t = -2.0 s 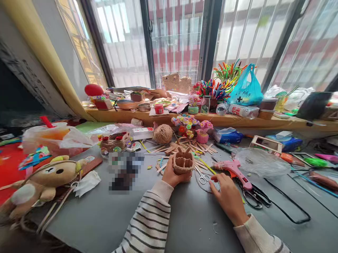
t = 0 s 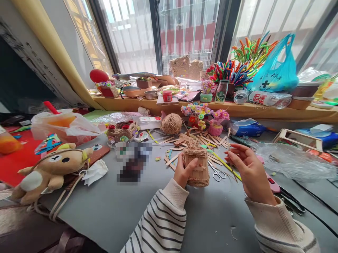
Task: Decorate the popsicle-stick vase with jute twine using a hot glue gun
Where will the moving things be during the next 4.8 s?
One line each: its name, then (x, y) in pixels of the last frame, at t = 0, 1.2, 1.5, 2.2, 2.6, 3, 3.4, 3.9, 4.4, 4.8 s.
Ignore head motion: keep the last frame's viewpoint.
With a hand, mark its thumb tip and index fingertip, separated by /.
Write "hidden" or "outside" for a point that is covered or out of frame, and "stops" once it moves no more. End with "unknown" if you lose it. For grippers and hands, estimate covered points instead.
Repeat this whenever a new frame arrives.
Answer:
popsicle-stick vase with jute trim: (196, 167) (202, 169) (204, 169) (201, 169) (200, 169) (201, 168) (197, 163) (201, 163) stops
cut strand of jute twine: (227, 159) (217, 161) (218, 160) (215, 158) (214, 159) (215, 158) (208, 162) (210, 162) (214, 173) (215, 174)
left hand: (197, 158)/(192, 151) (200, 163)/(200, 150) (208, 181)/(201, 152) (200, 163)/(198, 151) (201, 162)/(198, 151) (202, 164)/(198, 151) (205, 168)/(188, 146) (208, 166)/(194, 146) (208, 165)/(200, 148) (209, 168)/(200, 147)
right hand: (230, 152)/(231, 147) (220, 156)/(219, 152) (221, 155)/(220, 151) (218, 157)/(218, 152) (217, 157)/(217, 152) (220, 156)/(220, 153) (208, 160)/(211, 163) (209, 160)/(215, 167) (211, 160)/(216, 167) (212, 163)/(218, 169)

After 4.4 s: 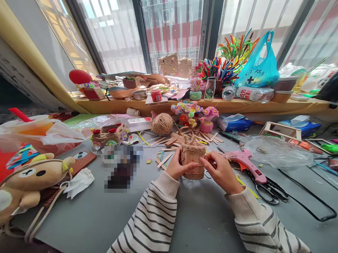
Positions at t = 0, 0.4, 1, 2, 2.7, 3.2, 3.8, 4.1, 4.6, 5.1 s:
left hand: (199, 164)/(191, 147) (199, 168)/(191, 147) (199, 166)/(190, 147) (200, 169)/(193, 149) (199, 169)/(192, 147) (194, 161)/(191, 147) (195, 163)/(184, 142) (195, 164)/(188, 143) (184, 151)/(184, 145) (195, 160)/(188, 145)
right hand: (201, 158)/(207, 165) (203, 162)/(209, 167) (200, 161)/(206, 167) (200, 163)/(211, 170) (202, 164)/(208, 169) (199, 160)/(207, 168) (202, 158)/(203, 147) stops

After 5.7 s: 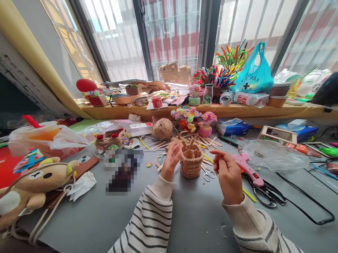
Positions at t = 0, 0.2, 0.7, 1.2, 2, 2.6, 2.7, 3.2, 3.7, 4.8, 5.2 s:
cut strand of jute twine: (213, 164) (206, 170) (164, 197) (157, 227) (207, 180) (205, 187) (205, 187) hidden hidden (206, 187) (207, 187)
left hand: (180, 152)/(176, 142) (170, 143)/(169, 138) (180, 144)/(182, 139) (178, 148)/(181, 139) (171, 156)/(174, 143) (176, 160)/(181, 144) (178, 160)/(183, 146) (179, 160)/(185, 147) (178, 160)/(184, 148) (187, 169)/(178, 146) (191, 167)/(177, 146)
right hand: (218, 155)/(210, 152) (202, 165)/(205, 153) (164, 207)/(161, 204) (143, 242)/(148, 244) (203, 162)/(211, 147) (195, 167)/(202, 146) (195, 168)/(202, 146) (189, 170)/(199, 146) (194, 168)/(199, 147) (201, 168)/(201, 148) (199, 168)/(199, 150)

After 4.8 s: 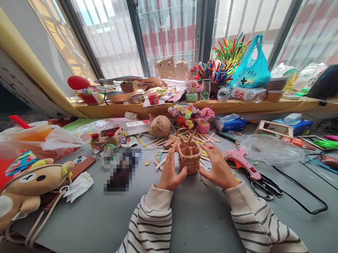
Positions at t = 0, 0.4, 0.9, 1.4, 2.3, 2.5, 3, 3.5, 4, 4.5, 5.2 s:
right hand: (199, 164)/(199, 145) (197, 165)/(197, 147) (199, 164)/(196, 147) (201, 164)/(198, 151) (202, 166)/(203, 163) (200, 165)/(201, 164) (195, 160)/(199, 164) (201, 157)/(197, 155) (199, 157)/(195, 158) (198, 158)/(194, 161) (202, 157)/(198, 154)

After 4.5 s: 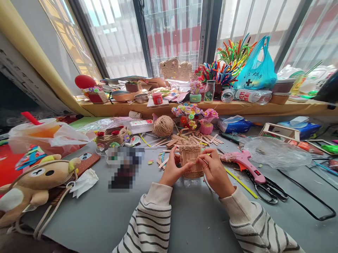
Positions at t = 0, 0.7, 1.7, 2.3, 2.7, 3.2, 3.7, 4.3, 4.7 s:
popsicle-stick vase with jute trim: (192, 162) (192, 161) (185, 158) (186, 159) (188, 167) stops
cut strand of jute twine: (205, 181) (206, 179) (210, 168) (207, 170) (207, 171) (211, 176) (201, 166) (197, 165) (196, 164)
left hand: (193, 163)/(178, 146) (193, 164)/(178, 145) (191, 166)/(178, 145) (193, 171)/(179, 145) (188, 163)/(185, 152) (185, 160)/(185, 155) (186, 162)/(185, 154) (186, 160)/(186, 154) (184, 157)/(186, 153)
right hand: (201, 159)/(197, 161) (206, 158)/(202, 154) (208, 157)/(208, 159) (199, 163)/(200, 167) (199, 164)/(201, 166) (208, 162)/(208, 161) (197, 163)/(198, 164) stops

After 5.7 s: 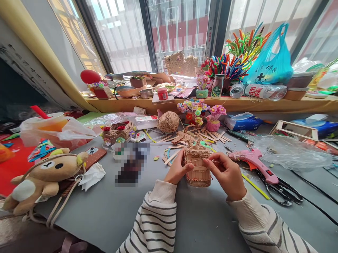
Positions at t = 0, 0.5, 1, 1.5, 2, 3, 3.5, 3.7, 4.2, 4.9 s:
popsicle-stick vase with jute trim: (198, 167) (198, 167) (189, 166) (189, 172) (184, 172) (194, 171) (198, 170) (195, 165) (196, 168) (198, 168)
cut strand of jute twine: (204, 162) (205, 162) (214, 165) (211, 164) (214, 162) (215, 160) (215, 160) (217, 160) (207, 163) (212, 160)
left hand: (194, 164)/(195, 148) (195, 158)/(192, 150) (180, 152)/(189, 146) (176, 156)/(196, 159) (169, 153)/(188, 151) unknown
right hand: (205, 161)/(208, 164) (203, 162)/(206, 164) (213, 163)/(213, 163) (213, 163)/(212, 164) (215, 160)/(213, 162) (213, 154)/(214, 157) (214, 153)/(215, 155) (218, 151)/(218, 151) (206, 163)/(208, 164) (210, 161)/(210, 158)

